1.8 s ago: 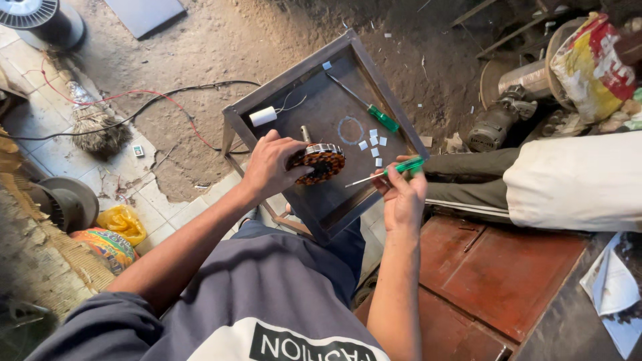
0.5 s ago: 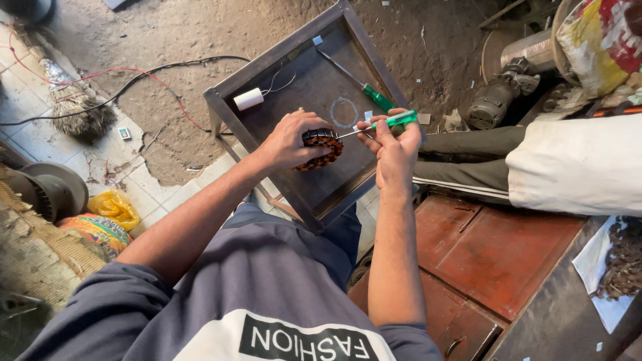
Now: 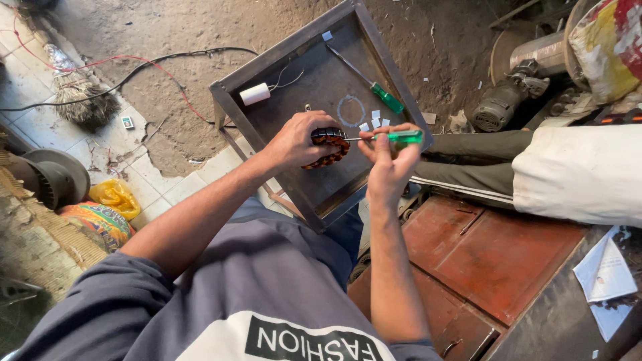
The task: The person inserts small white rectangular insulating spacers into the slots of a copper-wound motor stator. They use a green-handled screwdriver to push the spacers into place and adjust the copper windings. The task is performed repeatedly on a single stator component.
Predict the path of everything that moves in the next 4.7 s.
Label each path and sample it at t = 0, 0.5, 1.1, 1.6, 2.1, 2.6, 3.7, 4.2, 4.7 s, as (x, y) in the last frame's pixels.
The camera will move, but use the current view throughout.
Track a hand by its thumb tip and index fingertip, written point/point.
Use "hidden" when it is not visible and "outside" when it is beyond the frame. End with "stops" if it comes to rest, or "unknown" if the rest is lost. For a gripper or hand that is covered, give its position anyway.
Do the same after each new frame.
copper-wound motor stator: (327, 146) (320, 150) (318, 150) (323, 150) (308, 153) (308, 153) (327, 115) (324, 117) (322, 117)
small green-handled screwdriver: (387, 137) (388, 121) (386, 114) (382, 150) (355, 152) stops
left hand: (334, 151)/(337, 131) (329, 153)/(338, 129) (328, 153)/(338, 130) (330, 154)/(338, 131) (316, 121)/(329, 89) (281, 74)/(322, 77) (322, 137)/(333, 125) (325, 136)/(331, 126) (324, 131)/(328, 124)
right hand: (382, 129)/(391, 125) (385, 119)/(397, 108) (377, 113)/(387, 100) (374, 139)/(389, 134) (350, 155)/(365, 150) (304, 110)/(310, 106) (347, 134)/(350, 131) stops

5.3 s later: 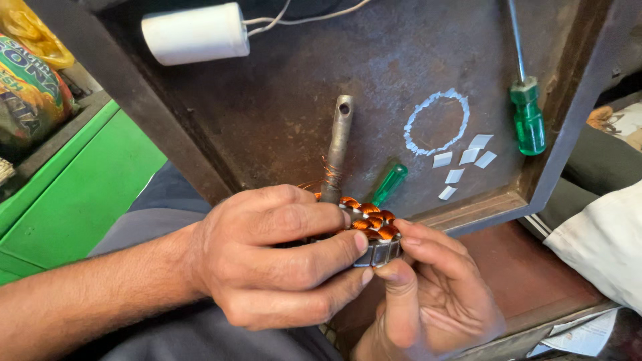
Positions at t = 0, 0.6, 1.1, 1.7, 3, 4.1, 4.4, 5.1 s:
copper-wound motor stator: (346, 233) outside outside outside outside outside outside outside
small white insulating spacer: (447, 193) (439, 208) (435, 197) hidden hidden outside hidden hidden
left hand: (347, 266)/(359, 265) (311, 348)/(332, 336) outside/(342, 351) outside outside outside outside outside
right hand: (390, 252)/(407, 247) (450, 240)/(465, 232) (439, 237)/(451, 232) outside outside outside outside (367, 306)/(401, 283)

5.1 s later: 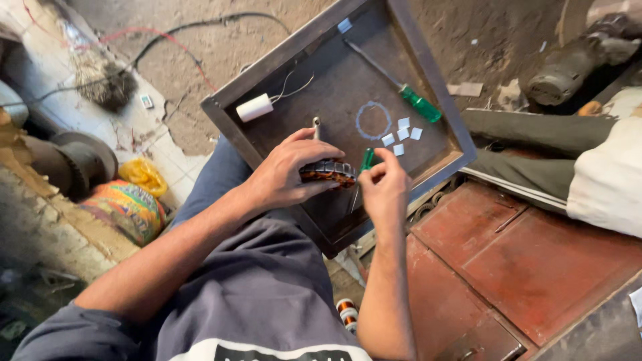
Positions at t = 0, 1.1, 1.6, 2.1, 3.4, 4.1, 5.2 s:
copper-wound motor stator: (323, 173) (326, 144) (328, 142) (330, 140) (330, 140) (332, 135) (335, 132)
small green-handled screwdriver: (364, 170) (401, 154) (409, 137) (386, 151) (407, 142) (408, 157) (400, 183)
left hand: (329, 185)/(338, 156) (333, 157)/(344, 131) (340, 156)/(348, 132) (339, 153)/(348, 130) (335, 152)/(346, 131) (331, 152)/(344, 125) (333, 146)/(343, 122)
right hand: (360, 168)/(374, 148) (406, 151)/(416, 142) (422, 143)/(445, 135) (401, 143)/(423, 145) (404, 145)/(456, 143) (419, 174)/(435, 161) (400, 206)/(412, 179)

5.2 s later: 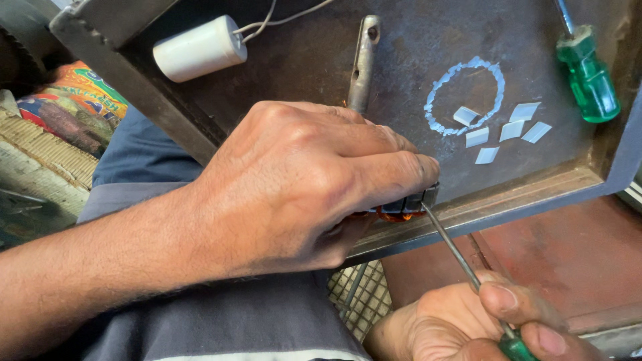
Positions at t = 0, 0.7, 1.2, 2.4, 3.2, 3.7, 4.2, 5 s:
copper-wound motor stator: (396, 201) (392, 210) (389, 216) (398, 214) (377, 190) (372, 187) (363, 184) (360, 187)
small green-handled screwdriver: (507, 333) (516, 282) (526, 252) (503, 309) (401, 181) hidden hidden hidden
small white insulating spacer: (465, 116) (465, 116) (465, 116) (465, 116) (465, 116) (465, 130) (428, 278) (424, 263)
left hand: (379, 217)/(426, 172) (376, 218)/(416, 171) (366, 211)/(400, 150) (368, 222)/(369, 142) (365, 254)/(369, 239) (374, 242)/(380, 239) (362, 240)/(378, 242) (335, 239)/(331, 245)
right hand: outside/(536, 330) (462, 219)/(492, 193) (445, 194)/(462, 162) (464, 292)/(451, 256) (400, 210)/(429, 179) (456, 153)/(473, 146) (438, 272)/(450, 284) (430, 277)/(443, 252)

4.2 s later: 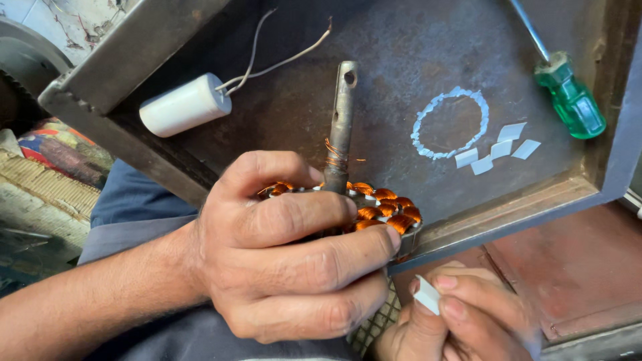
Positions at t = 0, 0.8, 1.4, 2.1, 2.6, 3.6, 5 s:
copper-wound motor stator: (346, 216) (344, 218) (343, 225) (344, 239) (354, 241) outside (314, 285)
small white insulating spacer: (427, 295) (407, 276) (394, 282) hidden hidden hidden hidden
left hand: (348, 274)/(364, 274) (321, 276)/(318, 281) (323, 281)/(346, 266) (341, 272)/(355, 283) (351, 291)/(355, 293) outside (333, 309)/(347, 283)
right hand: (438, 287)/(451, 300) (430, 294)/(440, 270) (427, 294)/(445, 275) (418, 312)/(444, 287) (401, 265)/(420, 249) outside (379, 280)/(375, 287)

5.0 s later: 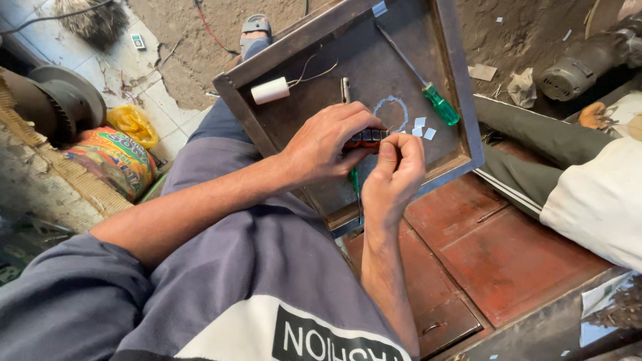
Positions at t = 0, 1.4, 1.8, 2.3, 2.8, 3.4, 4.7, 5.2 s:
copper-wound motor stator: (361, 139) (354, 144) (354, 143) (355, 139) (356, 137) (359, 164) (334, 204) (334, 204)
left hand: (367, 157)/(377, 129) (358, 157)/(363, 129) (356, 160)/(366, 128) (354, 160)/(368, 132) (353, 160)/(368, 133) (348, 161)/(350, 129) (354, 260)/(358, 251) (384, 295)/(389, 293)
right hand: (385, 146)/(384, 150) (374, 121)/(377, 129) (408, 92)/(405, 102) (380, 136)/(381, 135) (404, 100)/(403, 104) (418, 140)/(425, 140) (359, 244)/(363, 235) (386, 292)/(390, 282)

